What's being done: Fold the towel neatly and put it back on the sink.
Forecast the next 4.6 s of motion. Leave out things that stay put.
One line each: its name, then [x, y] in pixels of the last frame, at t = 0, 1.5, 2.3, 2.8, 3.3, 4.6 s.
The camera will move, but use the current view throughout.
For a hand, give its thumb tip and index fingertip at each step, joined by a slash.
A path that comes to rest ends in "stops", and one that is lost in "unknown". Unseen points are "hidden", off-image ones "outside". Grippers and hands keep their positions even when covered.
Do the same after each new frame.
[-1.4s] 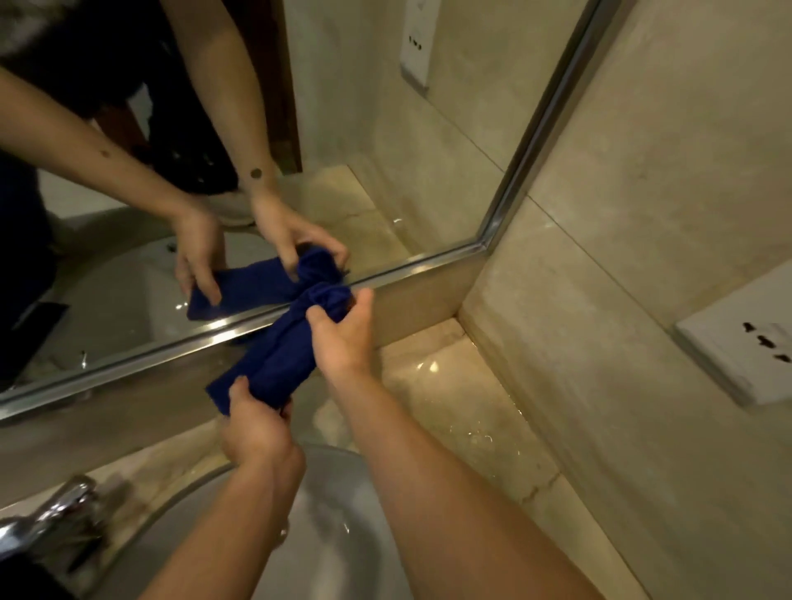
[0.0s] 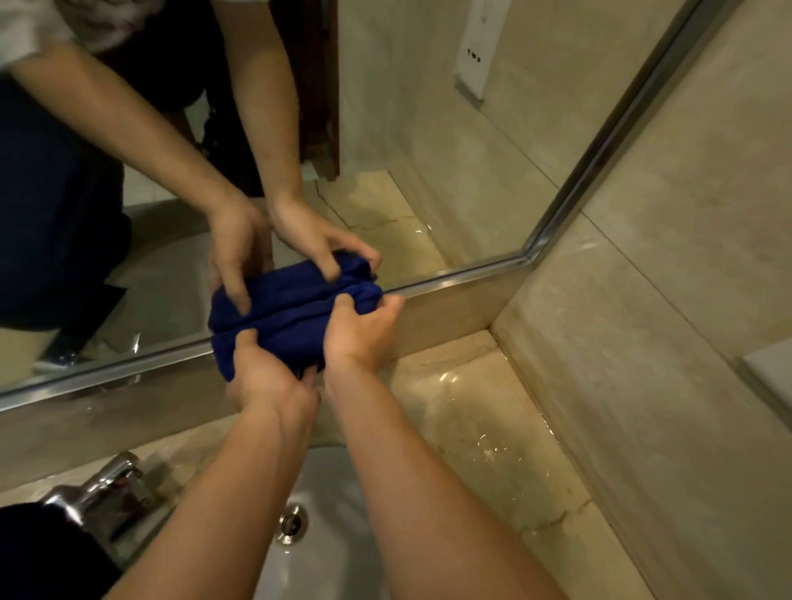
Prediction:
dark blue towel: [295, 334] outside outside [250, 347] outside [222, 369]
left hand: [262, 321]/[258, 331] outside outside [202, 353]/[185, 351] outside [182, 345]/[167, 352]
right hand: [343, 295]/[364, 298] [39, 380]/[85, 382] outside [278, 330]/[297, 325] outside [244, 328]/[258, 332]

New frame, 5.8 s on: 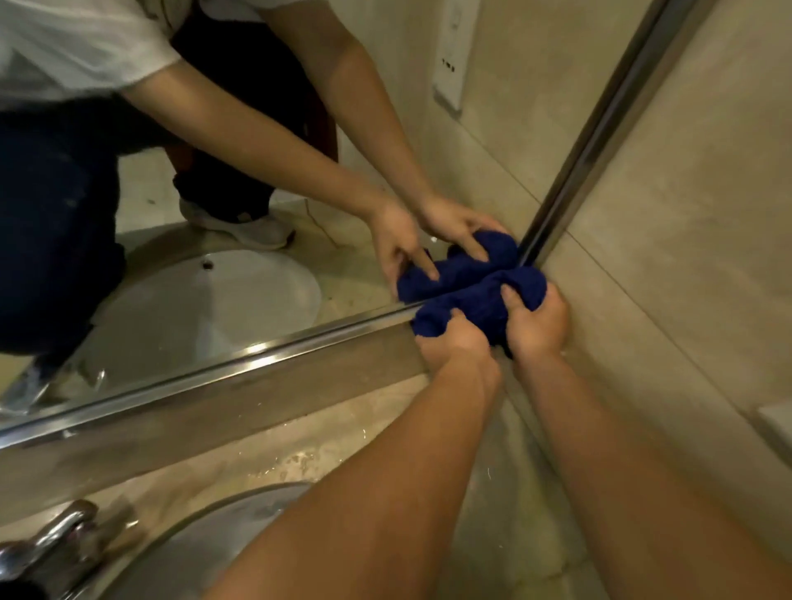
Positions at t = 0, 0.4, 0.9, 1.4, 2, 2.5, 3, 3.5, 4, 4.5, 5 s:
dark blue towel: [480, 307] [408, 344] [124, 439] outside outside [39, 484] [4, 442] [197, 422] [355, 409] [499, 500] [463, 484]
left hand: [458, 309]/[431, 315] [386, 348]/[376, 342] [78, 439]/[111, 412] outside outside outside outside [80, 422]/[139, 392] [259, 433]/[297, 347] [410, 406]/[457, 420] [419, 439]/[429, 437]
right hand: [501, 289]/[516, 280] [437, 315]/[451, 302] [167, 396]/[194, 378] outside outside [89, 412]/[111, 397] [71, 378]/[105, 342] [289, 376]/[301, 365] [452, 440]/[453, 364] [635, 498]/[588, 466] [522, 467]/[524, 457]

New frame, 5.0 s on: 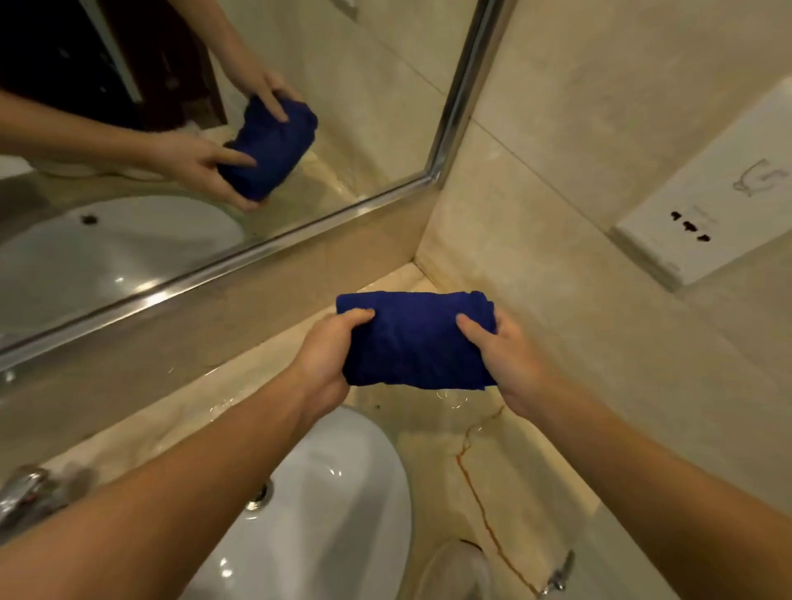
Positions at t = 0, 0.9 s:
dark blue towel: [416, 339] [381, 301]
left hand: [374, 312]/[381, 312] [360, 304]/[349, 310]
right hand: [457, 313]/[457, 307] [402, 282]/[411, 253]

